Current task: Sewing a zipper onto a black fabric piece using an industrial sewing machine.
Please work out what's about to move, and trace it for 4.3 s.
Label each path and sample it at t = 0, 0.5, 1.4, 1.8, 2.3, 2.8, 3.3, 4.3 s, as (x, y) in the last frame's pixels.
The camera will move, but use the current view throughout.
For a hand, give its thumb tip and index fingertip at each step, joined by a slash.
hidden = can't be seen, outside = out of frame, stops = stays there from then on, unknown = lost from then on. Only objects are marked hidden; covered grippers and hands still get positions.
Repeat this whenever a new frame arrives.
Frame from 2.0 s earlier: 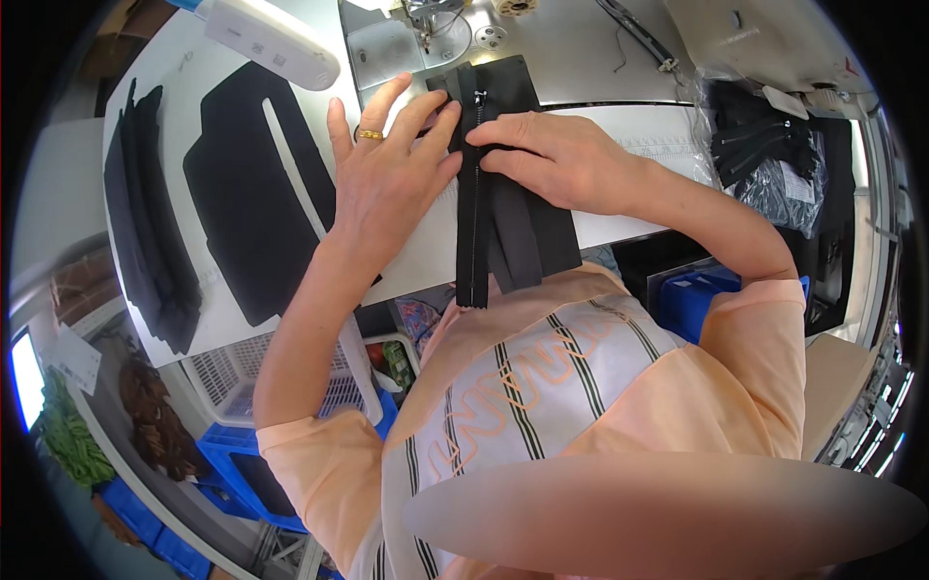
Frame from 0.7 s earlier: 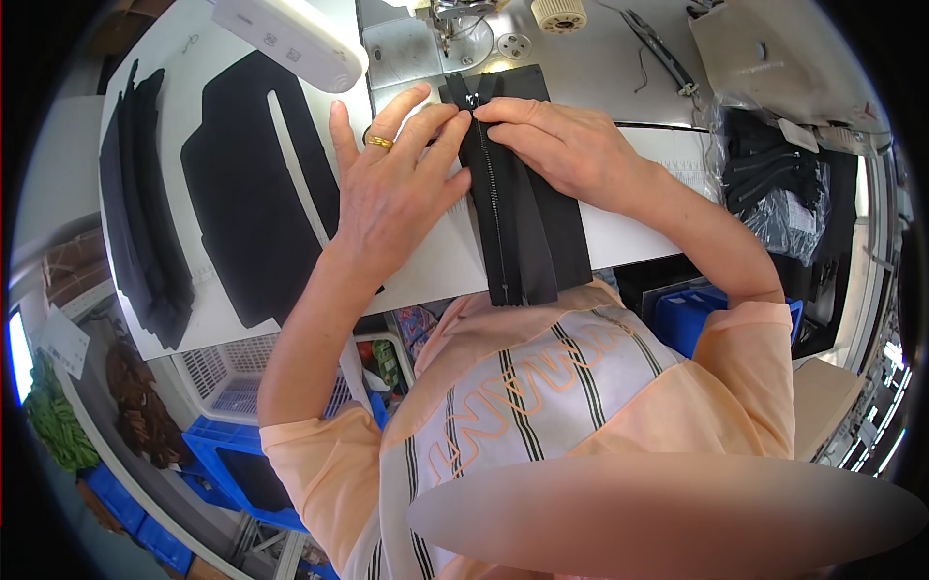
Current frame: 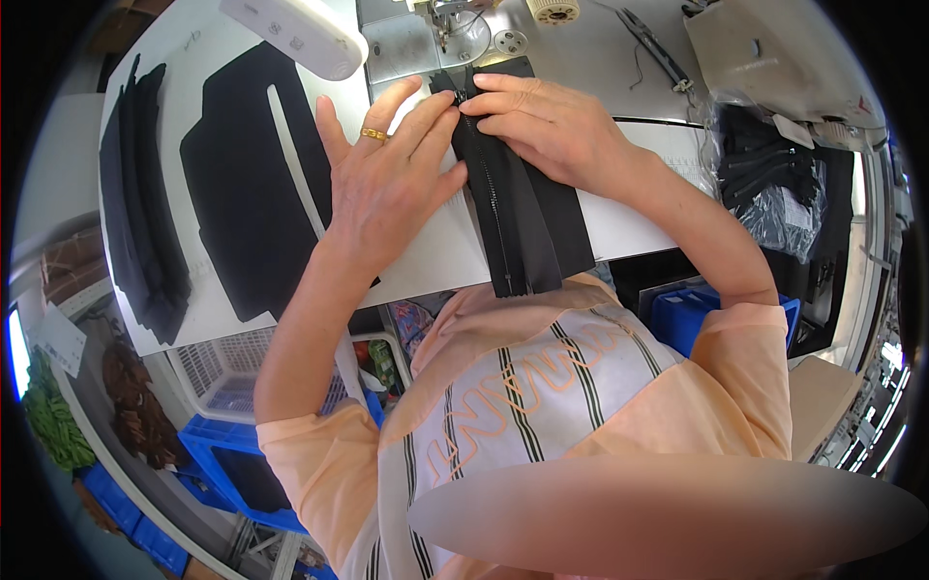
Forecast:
black zipper with metal teeth: (488, 181) (486, 179) (478, 179) (490, 179) (487, 180) (495, 171) (498, 173) (505, 167)
black rectangular fabric strip: (549, 191) (536, 191) (534, 176) (538, 176) (536, 173) (549, 176) (549, 191) (546, 181)
left hand: (445, 163)/(453, 113) (454, 149)/(456, 107) (437, 118)/(458, 92) (428, 119)/(454, 99) (468, 166)/(461, 91) (482, 172)/(472, 99) (482, 169)/(462, 100) (327, 293)/(317, 233)
right hand: (503, 134)/(482, 123) (510, 136)/(500, 121) (480, 293)/(471, 266) (529, 277)/(511, 259) (503, 281)/(494, 258) (494, 125)/(483, 90) (504, 144)/(498, 110) (513, 127)/(499, 101)

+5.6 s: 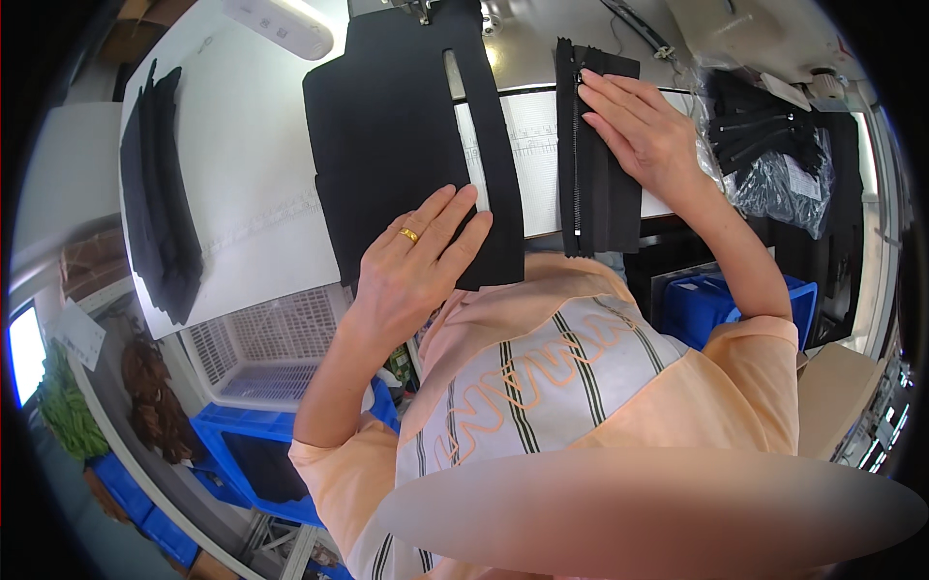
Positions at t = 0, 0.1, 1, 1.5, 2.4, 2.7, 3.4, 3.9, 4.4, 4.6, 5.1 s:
black zipper with metal teeth: (575, 149) (576, 149) (476, 150) stops
black rectangular fabric strip: (607, 171) (608, 172) (542, 185) (541, 178) (545, 174) (546, 173) (545, 172) (545, 175) stops
black fabric panel with slot: (409, 148) (412, 149) (414, 159) (414, 160) (416, 167) (416, 167) (416, 166) (416, 163) (422, 164) stops
left hand: (449, 246)/(478, 211) (448, 250)/(478, 213) (454, 274)/(475, 236) (446, 279)/(480, 231) (453, 281)/(482, 239) (456, 279)/(480, 242) (459, 284)/(481, 238) (472, 287)/(478, 244) (451, 126)/(453, 98) (437, 99)/(442, 76) (442, 99)/(447, 75)
right hand: (592, 113)/(586, 91) (593, 115)/(587, 91) (507, 128)/(487, 99) (504, 113)/(490, 92) (512, 113)/(492, 86) (514, 111)/(489, 80) (515, 114)/(489, 84) (511, 114)/(490, 81) (505, 113)/(490, 88) stops

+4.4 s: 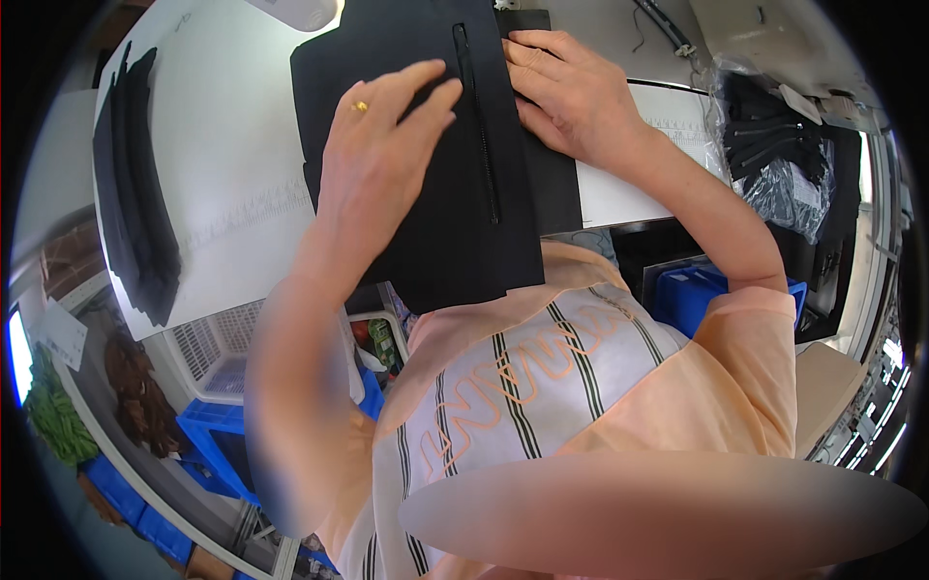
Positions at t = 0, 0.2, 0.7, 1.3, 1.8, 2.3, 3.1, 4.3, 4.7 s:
black zipper with metal teeth: (482, 133) (483, 136) (480, 134) (480, 133) (481, 135) (484, 134) (480, 135) (468, 96) (471, 96)
black rectangular fabric strip: (550, 167) (549, 166) (548, 172) (551, 173) (549, 178) (549, 179) (548, 177) (538, 96) (541, 92)
black fabric panel with slot: (424, 152) (427, 149) (429, 147) (428, 160) (428, 160) (426, 156) (429, 153) (418, 121) (423, 119)
left hand: (457, 111)/(462, 80) (440, 79)/(448, 55) (446, 79)/(454, 54) (460, 87)/(454, 49) (457, 87)/(454, 49) (458, 89)/(451, 49) (465, 103)/(451, 51) (459, 68)/(439, 21) (458, 65)/(436, 18)
right hand: (512, 98)/(500, 71) (514, 100)/(496, 67) (511, 104)/(494, 71) (508, 103)/(494, 71) (510, 104)/(496, 72) (512, 108)/(501, 78) (514, 117)/(497, 73) (705, 95)/(724, 33) unknown

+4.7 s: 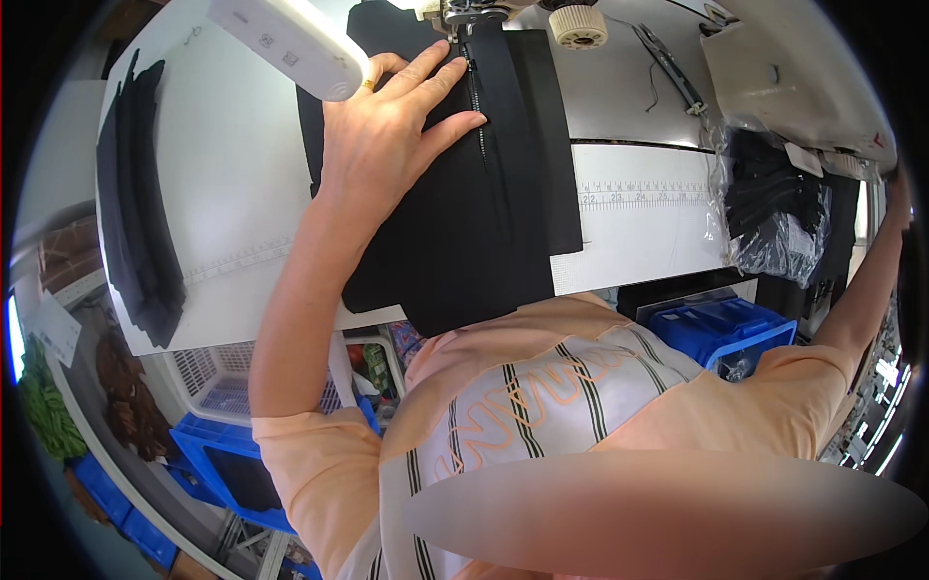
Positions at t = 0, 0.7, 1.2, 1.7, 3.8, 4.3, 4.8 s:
right hand: (859, 153)/(866, 144) (617, 104)/(603, 88) (507, 57)/(492, 43) (493, 26)/(478, 39) unknown

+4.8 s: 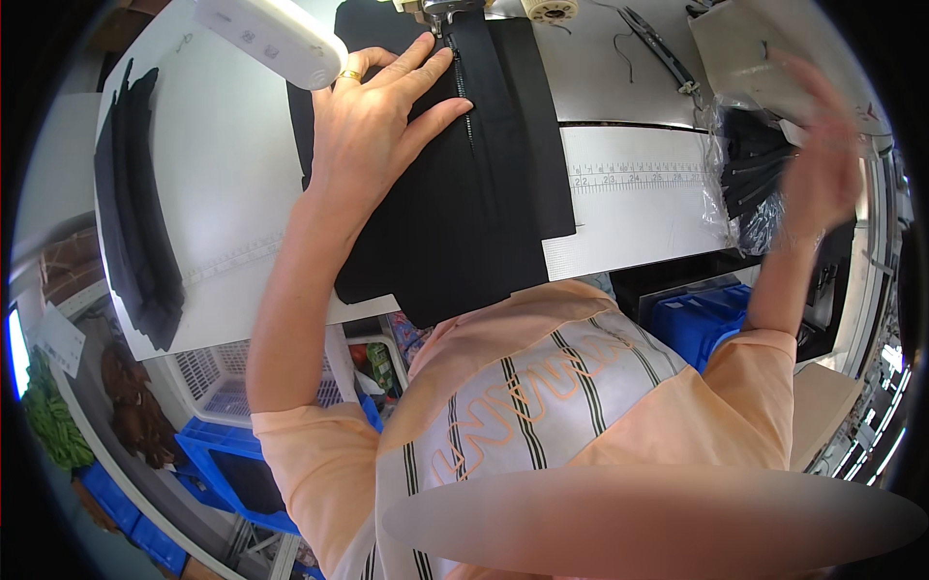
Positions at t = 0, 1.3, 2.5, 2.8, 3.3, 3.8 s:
black rectangular fabric strip: (546, 133) (534, 130) (541, 155) (543, 158) (549, 157) (551, 156)
left hand: (458, 104)/(441, 57) (451, 104)/(438, 51) (452, 107)/(442, 68) (457, 118)/(444, 70) (463, 122)/(445, 67) (466, 124)/(443, 66)
right hand: (693, 101)/(671, 55) outside (479, 84)/(472, 54) (478, 86)/(471, 54) (474, 89)/(465, 44) (479, 91)/(466, 37)

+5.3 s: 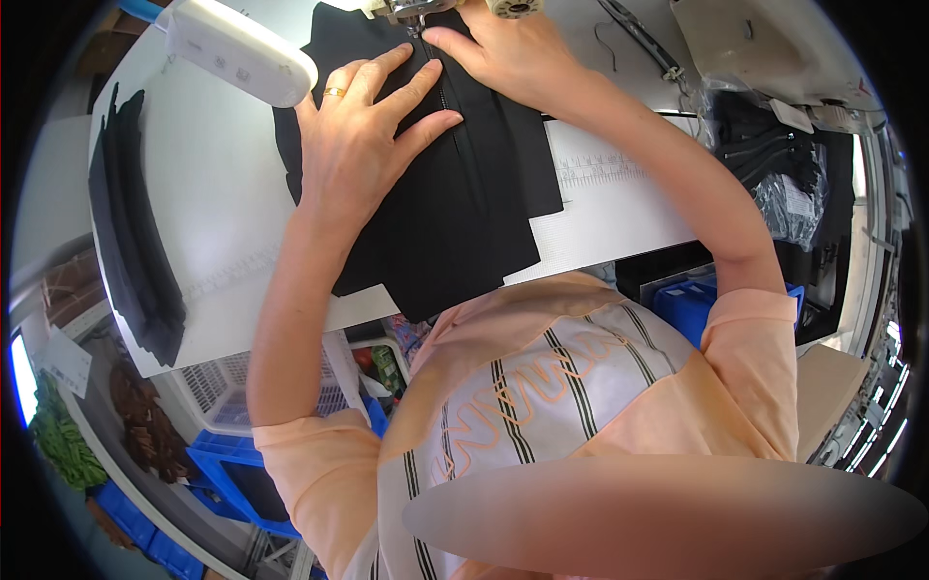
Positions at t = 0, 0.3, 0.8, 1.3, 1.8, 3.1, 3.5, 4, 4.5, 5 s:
black zipper with metal teeth: (453, 130) (450, 125) (447, 127) (450, 124) (446, 122) (458, 154) (460, 152) (446, 100) (450, 117) (449, 119)
black rectangular fabric strip: (530, 138) (529, 134) (528, 138) (526, 133) (512, 101) (508, 128) (511, 131) (526, 122) stops
black fabric panel with slot: (415, 165) (411, 165) (406, 165) (409, 161) (391, 160) (407, 162) (425, 148) (382, 160) (394, 154) (392, 154)
left hand: (446, 115)/(430, 71) (443, 119)/(426, 70) (445, 122)/(425, 72) (442, 119)/(422, 70) (466, 301)/(449, 215) (416, 157)/(418, 120) (458, 137)/(462, 101) (411, 256)/(441, 215) (441, 257)/(461, 215) (429, 266)/(454, 224)
right hand: (438, 33)/(450, 18) (472, 45)/(458, 21) (498, 61)/(455, 28) (502, 61)/(466, 30) (531, 224)/(512, 209) (488, 214)/(486, 207) (492, 215)/(476, 209) (506, 254)/(495, 233) (497, 282)/(497, 261) (497, 283)/(494, 259)

